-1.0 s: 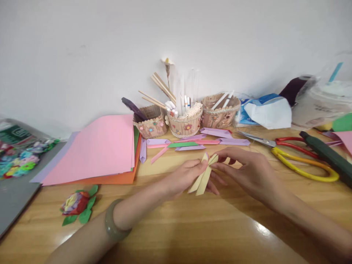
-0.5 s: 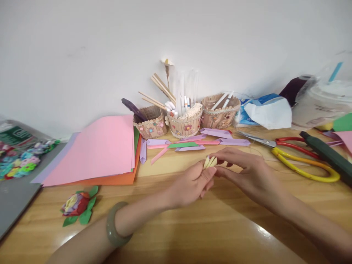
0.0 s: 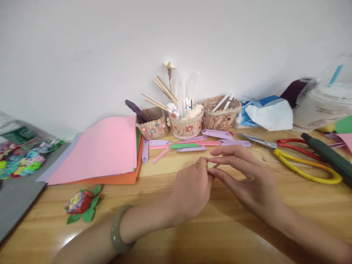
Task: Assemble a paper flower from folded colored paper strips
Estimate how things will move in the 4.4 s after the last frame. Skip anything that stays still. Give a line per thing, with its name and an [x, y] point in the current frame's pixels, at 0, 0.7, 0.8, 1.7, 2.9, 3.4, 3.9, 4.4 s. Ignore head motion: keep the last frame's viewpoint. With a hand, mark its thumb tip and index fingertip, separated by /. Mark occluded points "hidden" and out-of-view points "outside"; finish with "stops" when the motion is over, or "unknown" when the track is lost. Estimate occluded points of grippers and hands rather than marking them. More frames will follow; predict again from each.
bundle of folded yellow, pink and red paper strips: [211, 167] [206, 176] [206, 180] [193, 171] [194, 176] [209, 167] [200, 179] [207, 176]
left hand: [208, 170]/[208, 169] [213, 159]/[225, 179] [214, 158]/[222, 181] [199, 144]/[204, 166] [197, 148]/[203, 167] [223, 182]/[221, 163] [216, 170]/[216, 184] [213, 168]/[219, 186]
right hand: [214, 166]/[209, 163] [220, 159]/[212, 156] [217, 161]/[213, 159] [200, 189]/[191, 178] [198, 199]/[191, 174] [219, 169]/[204, 154] [220, 170]/[203, 165] [226, 166]/[207, 161]

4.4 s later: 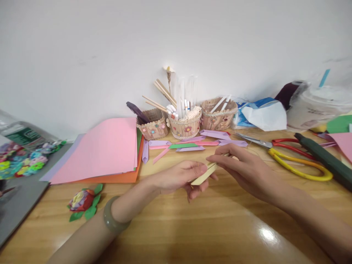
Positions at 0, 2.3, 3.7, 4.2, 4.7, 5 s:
bundle of folded yellow, pink and red paper strips: [205, 174] [214, 157] [217, 173] [214, 169] [207, 170] [208, 171]
left hand: [210, 165]/[216, 183] [212, 170]/[216, 173] [224, 171]/[218, 184] [219, 169]/[217, 181] [210, 163]/[215, 173] [210, 162]/[217, 172]
right hand: [222, 164]/[204, 159] [217, 159]/[211, 139] [213, 163]/[216, 165] [217, 171]/[208, 144] [204, 189]/[203, 144] [207, 187]/[203, 144]

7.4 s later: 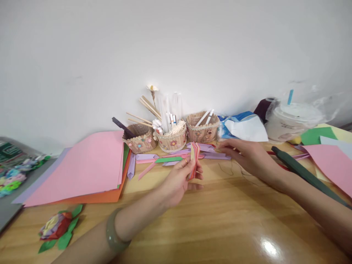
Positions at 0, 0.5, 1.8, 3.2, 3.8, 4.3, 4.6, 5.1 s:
bundle of folded yellow, pink and red paper strips: [194, 161] [199, 157] [214, 169] [201, 159] [218, 175] [213, 168] stops
thin dark wire: [228, 163] [208, 167] hidden [216, 156] hidden hidden hidden [215, 169]
left hand: [197, 158]/[199, 165] [201, 156]/[201, 162] [211, 167]/[203, 170] [196, 156]/[195, 163] [215, 173]/[216, 181] [210, 159]/[216, 176] [220, 168]/[213, 168] [217, 172]/[213, 163]
right hand: [222, 148]/[219, 150] [203, 161]/[204, 167] [213, 175]/[210, 181] [213, 168]/[203, 153] [217, 183]/[208, 183] [218, 173]/[223, 184] [215, 172]/[219, 179] [220, 172]/[212, 171]

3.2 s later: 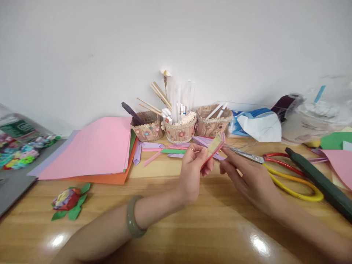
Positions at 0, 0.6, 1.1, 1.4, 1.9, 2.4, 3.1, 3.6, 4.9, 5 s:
bundle of folded yellow, pink and red paper strips: [212, 152] [232, 168] [224, 162] [223, 163] [222, 164] [220, 165] [225, 161] [228, 161] [233, 162] [233, 162]
thin dark wire: [231, 149] hidden hidden hidden [225, 163] [223, 165] hidden hidden hidden hidden
left hand: [207, 148]/[205, 155] [229, 165]/[228, 174] [223, 152]/[226, 170] [233, 162]/[224, 161] [229, 166]/[224, 157] [228, 161]/[228, 164] [239, 168]/[230, 174] [237, 173]/[228, 178] [227, 169]/[232, 159] [227, 166]/[232, 158]
right hand: [224, 161]/[215, 146] [229, 176]/[217, 176] [230, 167]/[233, 179] [227, 166]/[229, 173] [231, 166]/[222, 165] [232, 170]/[224, 171] [234, 155]/[224, 147] [235, 154]/[227, 148] [228, 165]/[225, 172] [229, 165]/[224, 171]

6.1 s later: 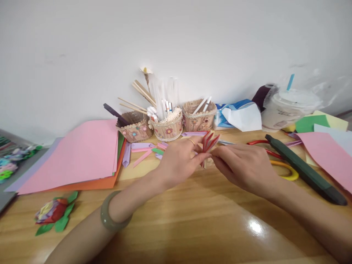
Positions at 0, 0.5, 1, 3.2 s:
bundle of folded yellow, pink and red paper strips: [208, 148] [219, 149] [206, 154] [205, 149]
left hand: [211, 153]/[209, 144] [208, 159]/[229, 149] [200, 144]/[205, 136] [209, 153]/[196, 163]
right hand: [215, 155]/[215, 159] [212, 155]/[215, 163] [216, 156]/[215, 159] [218, 159]/[214, 168]

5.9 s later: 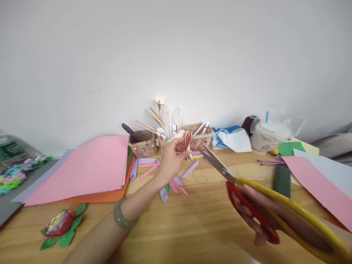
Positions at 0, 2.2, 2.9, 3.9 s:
bundle of folded yellow, pink and red paper strips: [185, 145] [196, 154] [203, 155] [202, 158]
scissors with red and yellow handles: hidden [236, 168] [246, 167] [246, 167]
left hand: [191, 152]/[187, 145] [205, 162]/[206, 154] [203, 165]/[212, 151] [206, 169]/[207, 151]

